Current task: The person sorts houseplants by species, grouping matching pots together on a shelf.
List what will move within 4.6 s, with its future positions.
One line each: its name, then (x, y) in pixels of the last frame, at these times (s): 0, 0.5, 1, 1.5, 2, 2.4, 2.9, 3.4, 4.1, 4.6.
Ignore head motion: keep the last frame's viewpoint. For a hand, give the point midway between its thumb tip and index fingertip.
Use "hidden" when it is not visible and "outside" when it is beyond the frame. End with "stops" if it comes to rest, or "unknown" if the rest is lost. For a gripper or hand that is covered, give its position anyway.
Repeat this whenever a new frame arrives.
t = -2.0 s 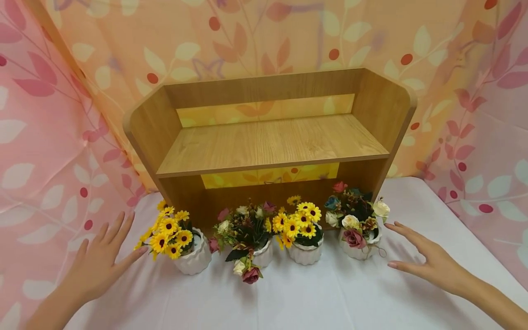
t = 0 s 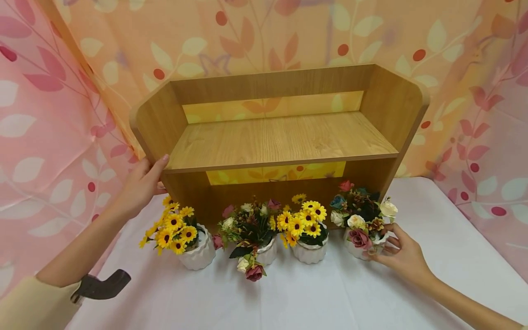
white pot of pink, cream and blue roses: (362, 225) (362, 225) (361, 222) (364, 223) (367, 223) (373, 220) (369, 210) (355, 184) (331, 139) (308, 112)
right hand: (375, 247) (370, 244) (371, 245) (377, 244) (382, 246) (390, 244) (389, 234) (375, 209) (351, 162) (324, 134)

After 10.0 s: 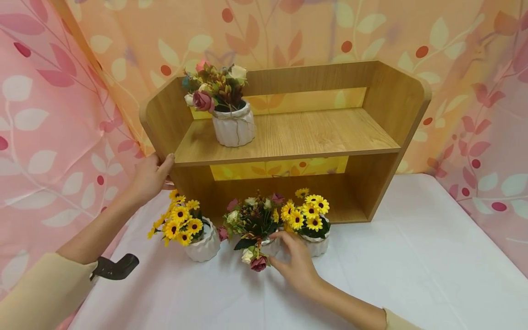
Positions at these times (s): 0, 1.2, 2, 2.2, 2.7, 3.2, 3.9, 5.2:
white pot of mauve and cream roses: (255, 230) (254, 230) (249, 226) (246, 225) (241, 222) (242, 211) (251, 182) (305, 109)
right hand: (268, 250) (269, 248) (257, 241) (256, 241) (252, 241) (255, 231) (272, 204) (318, 126)

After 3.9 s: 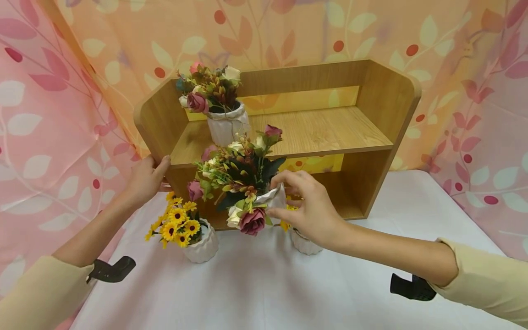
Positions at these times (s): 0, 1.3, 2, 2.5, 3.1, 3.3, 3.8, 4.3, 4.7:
white pot of mauve and cream roses: (246, 182) (298, 108) (307, 91) (310, 90) (311, 97) stops
right hand: (268, 203) (311, 125) (318, 104) (321, 102) (322, 108) (327, 107) (340, 116) (348, 140) (346, 161)

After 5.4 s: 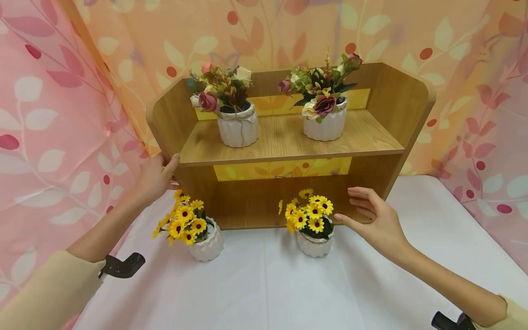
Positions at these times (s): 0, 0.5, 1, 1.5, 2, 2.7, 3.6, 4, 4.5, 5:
white pot of yellow sunflowers: (312, 225) (312, 225) (312, 225) (312, 224) (309, 221) (285, 213) (258, 201) (252, 197) (246, 193) (244, 193)
right hand: (344, 205) (330, 226) (321, 232) (318, 235) (316, 230) (293, 222) (265, 210) (258, 205) (252, 200) (249, 201)

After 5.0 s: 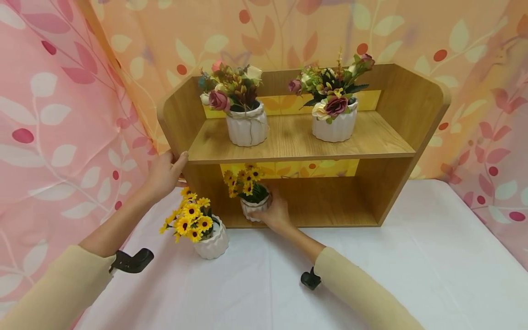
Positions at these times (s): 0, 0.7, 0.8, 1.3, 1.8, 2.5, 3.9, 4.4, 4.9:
white pot of yellow sunflowers: (200, 225) (200, 225) (200, 225) (200, 225) (200, 225) (199, 225) (209, 231) (232, 236) (265, 227)
right hand: (255, 200) (263, 204) (263, 207) (256, 222) (231, 232) (211, 234) (219, 240) (243, 245) (274, 237)

